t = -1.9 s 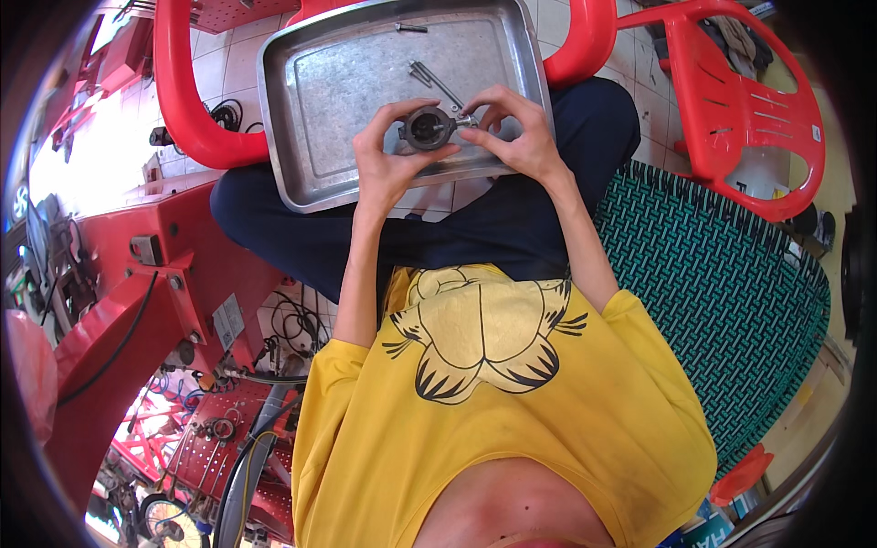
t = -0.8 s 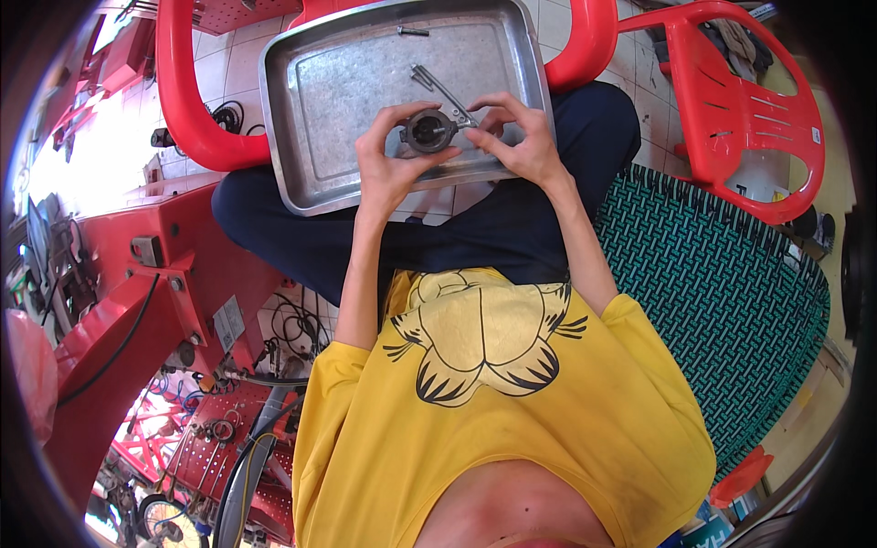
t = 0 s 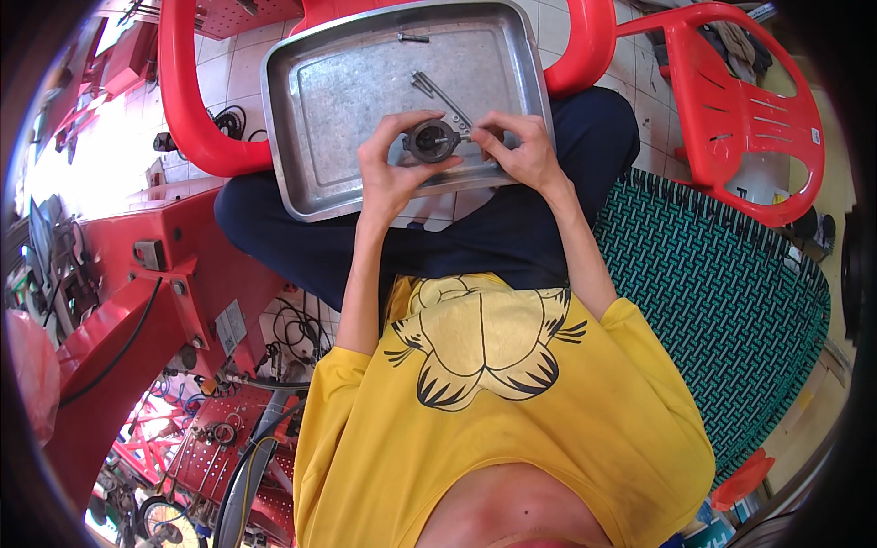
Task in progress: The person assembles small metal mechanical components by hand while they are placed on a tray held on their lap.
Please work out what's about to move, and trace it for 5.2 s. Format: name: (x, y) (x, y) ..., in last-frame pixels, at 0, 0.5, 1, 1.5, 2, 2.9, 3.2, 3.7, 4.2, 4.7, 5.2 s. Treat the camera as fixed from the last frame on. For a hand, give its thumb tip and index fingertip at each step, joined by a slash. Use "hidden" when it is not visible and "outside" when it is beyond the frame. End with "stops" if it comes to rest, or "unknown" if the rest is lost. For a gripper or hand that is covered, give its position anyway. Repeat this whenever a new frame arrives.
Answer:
dark metal cylindrical housing: (432, 140) (427, 141) (427, 140) (429, 141) (429, 140) (428, 138) (424, 134) (409, 137) (386, 138) (388, 135) (395, 132)
silver bolt with nut: (466, 137) (463, 133) (464, 132) (465, 133) (464, 132) (463, 131) (458, 124) (412, 105) (350, 138) (360, 160) (368, 155)
short steel bolt: (414, 38) (414, 38) (414, 38) (414, 38) (414, 38) (414, 38) (414, 38) (414, 38) (414, 38) (414, 38) (432, 48)
left hand: (453, 160)/(433, 116) (451, 160)/(431, 116) (451, 164)/(430, 116) (452, 162)/(432, 116) (453, 163)/(431, 116) (452, 160)/(429, 114) (452, 156)/(423, 113) (446, 147)/(386, 104) (413, 152)/(366, 110) (406, 150)/(381, 113) (418, 148)/(396, 112)
right hand: (469, 137)/(469, 125) (468, 135)/(467, 124) (467, 137)/(466, 129) (466, 141)/(467, 128) (463, 145)/(466, 124) (477, 121)/(468, 125) (478, 115)/(467, 119) (472, 119)/(468, 110) (474, 121)/(470, 107) (424, 81)/(434, 57) (411, 55)/(429, 49)

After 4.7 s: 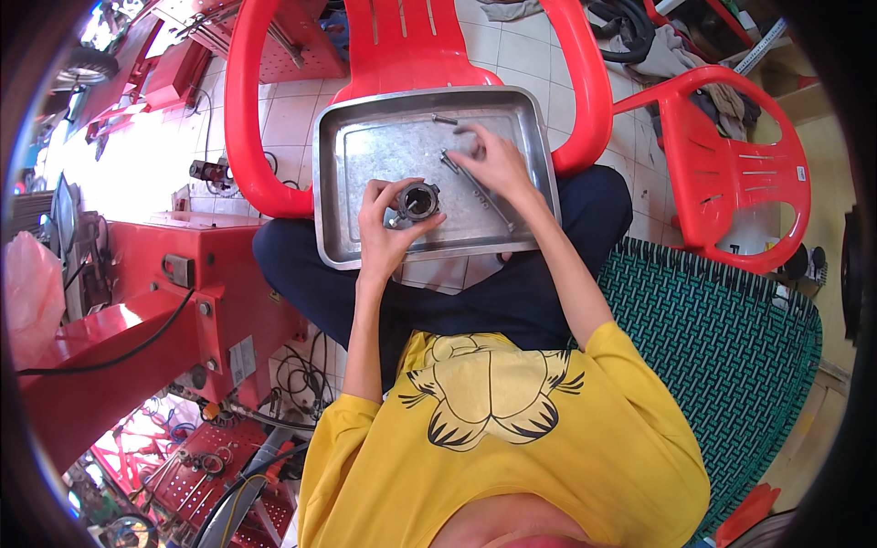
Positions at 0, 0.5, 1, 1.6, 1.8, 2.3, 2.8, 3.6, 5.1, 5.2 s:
dark metal cylindrical housing: (418, 201) (425, 199) (449, 197) (449, 202) (452, 206) (454, 212) stops
silver bolt with nut: (392, 221) (400, 217) (420, 207) (420, 213) (421, 216) (425, 222) stops
short steel bolt: (444, 119) (461, 127) (502, 174) (491, 197) (494, 199) (498, 204) (498, 198) (493, 205) stops
left hand: (433, 217)/(414, 181) (444, 216)/(428, 182) (466, 218)/(452, 181) (463, 223)/(450, 182) (466, 226)/(455, 187) (468, 230)/(459, 190) unknown
right hand: (451, 156)/(461, 135) (442, 131)/(456, 126) (509, 168)/(497, 166) (483, 201)/(480, 191) (482, 202)/(483, 193) (483, 204)/(488, 199) (504, 198)/(503, 189) (499, 194)/(509, 204) (507, 198)/(510, 211) (509, 197)/(508, 210)

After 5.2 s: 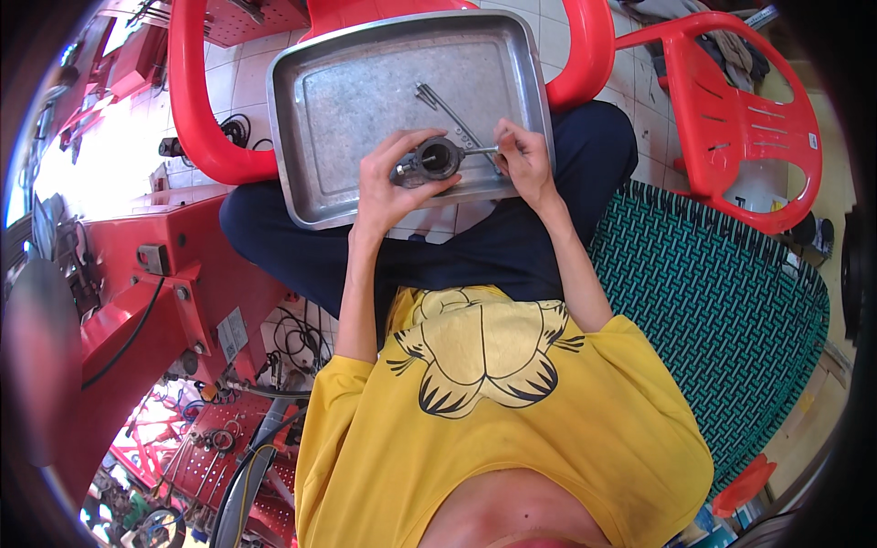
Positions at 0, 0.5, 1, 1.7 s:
short steel bolt: (481, 151) (473, 140) (472, 137) (472, 132)
right hand: (495, 135)/(495, 150) (484, 129)/(489, 146) (498, 123)/(488, 155) (481, 132)/(477, 127)

